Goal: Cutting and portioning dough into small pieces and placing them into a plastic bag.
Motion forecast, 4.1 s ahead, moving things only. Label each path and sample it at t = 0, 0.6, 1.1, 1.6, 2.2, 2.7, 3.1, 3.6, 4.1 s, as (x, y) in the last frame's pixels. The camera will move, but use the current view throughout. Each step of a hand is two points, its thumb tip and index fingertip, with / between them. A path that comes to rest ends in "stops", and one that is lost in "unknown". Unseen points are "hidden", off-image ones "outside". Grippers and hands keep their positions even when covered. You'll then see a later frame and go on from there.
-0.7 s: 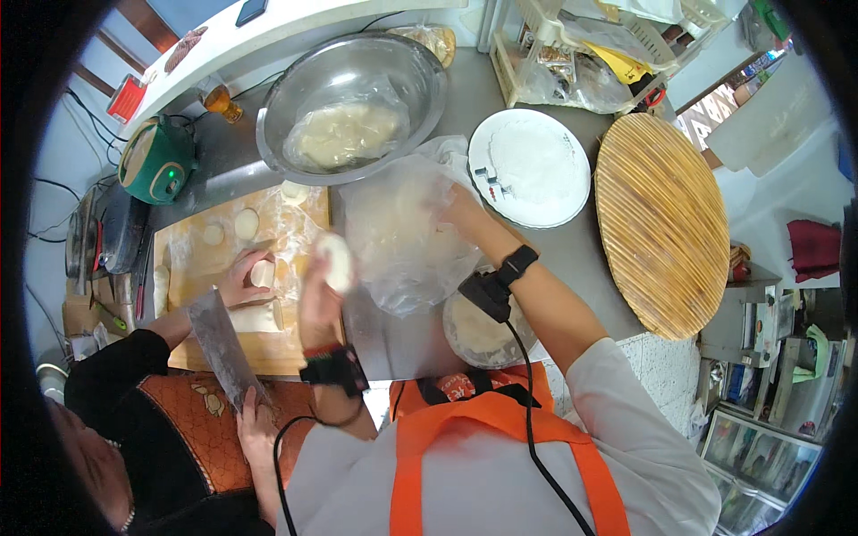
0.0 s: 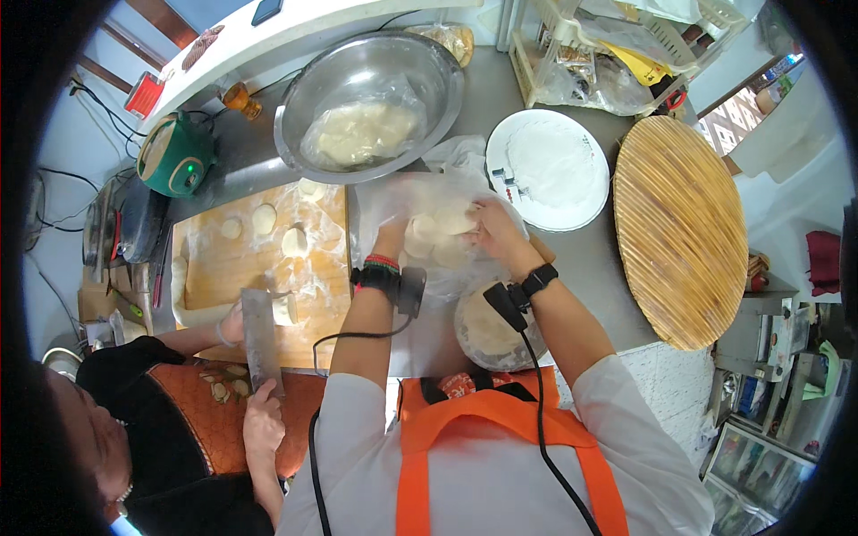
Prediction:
clear plastic bag: (436, 230) (422, 237) (418, 231) (430, 218) stops
small dough piece: (311, 189) (311, 189) (311, 189) (321, 193) (330, 197) (323, 229) (441, 252) hidden hidden
small dough piece: (294, 241) (294, 241) (274, 242) (318, 271) (322, 282) (320, 244) (443, 263) hidden hidden
left hand: (409, 227)/(407, 212) (408, 205)/(406, 192) (305, 227)/(296, 219) (331, 289)/(320, 277) (340, 295)/(330, 280) (312, 253)/(327, 240) (423, 264)/(433, 257) (456, 329)/(453, 321) (475, 318)/(473, 307)
right hand: (468, 214)/(464, 204) (454, 221)/(449, 209) (383, 250)/(378, 251) (321, 203)/(309, 186) (322, 224)/(321, 211) (324, 228)/(312, 216) (443, 259)/(438, 246) (540, 257)/(543, 268) (505, 310)/(501, 294)

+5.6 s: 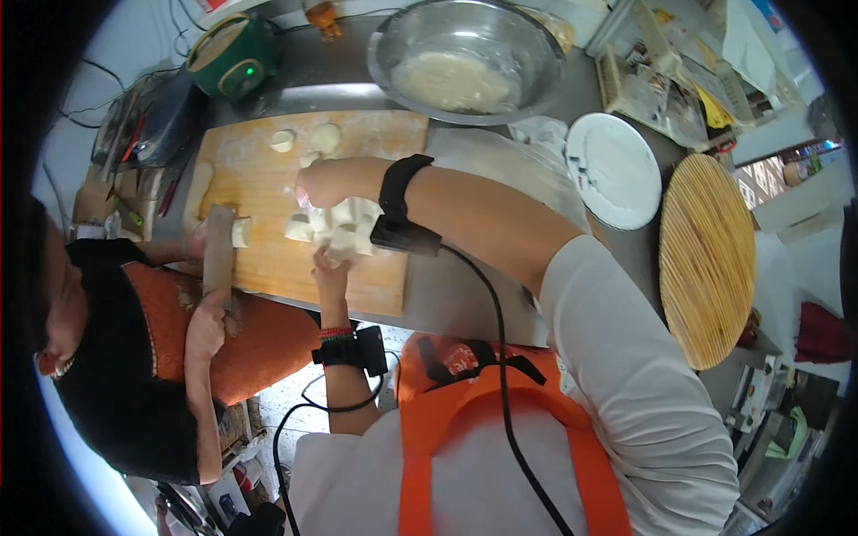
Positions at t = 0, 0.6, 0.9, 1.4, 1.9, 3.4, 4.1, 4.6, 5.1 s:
small dough piece: (341, 243) (376, 225) (378, 221) (381, 214) (380, 219) (381, 230) (367, 245) (360, 244) (386, 197)
small dough piece: hidden hidden hidden hidden hidden (393, 185) (395, 166) (384, 183) (387, 163)
left hand: (346, 261)/(325, 247) (391, 239)/(383, 212) (386, 223)/(382, 198) (388, 231)/(382, 210) (372, 235)/(359, 208) (392, 238)/(374, 212) (377, 257)/(370, 226) (376, 254)/(362, 227) (386, 209)/(366, 184)
right hand: (323, 197)/(317, 189) (392, 200)/(391, 181) (383, 186)/(379, 169) (388, 183)/(382, 167) (388, 189)/(378, 169) (393, 203)/(382, 178) (388, 205)/(378, 190) (380, 211)/(372, 193) (384, 163)/(391, 157)

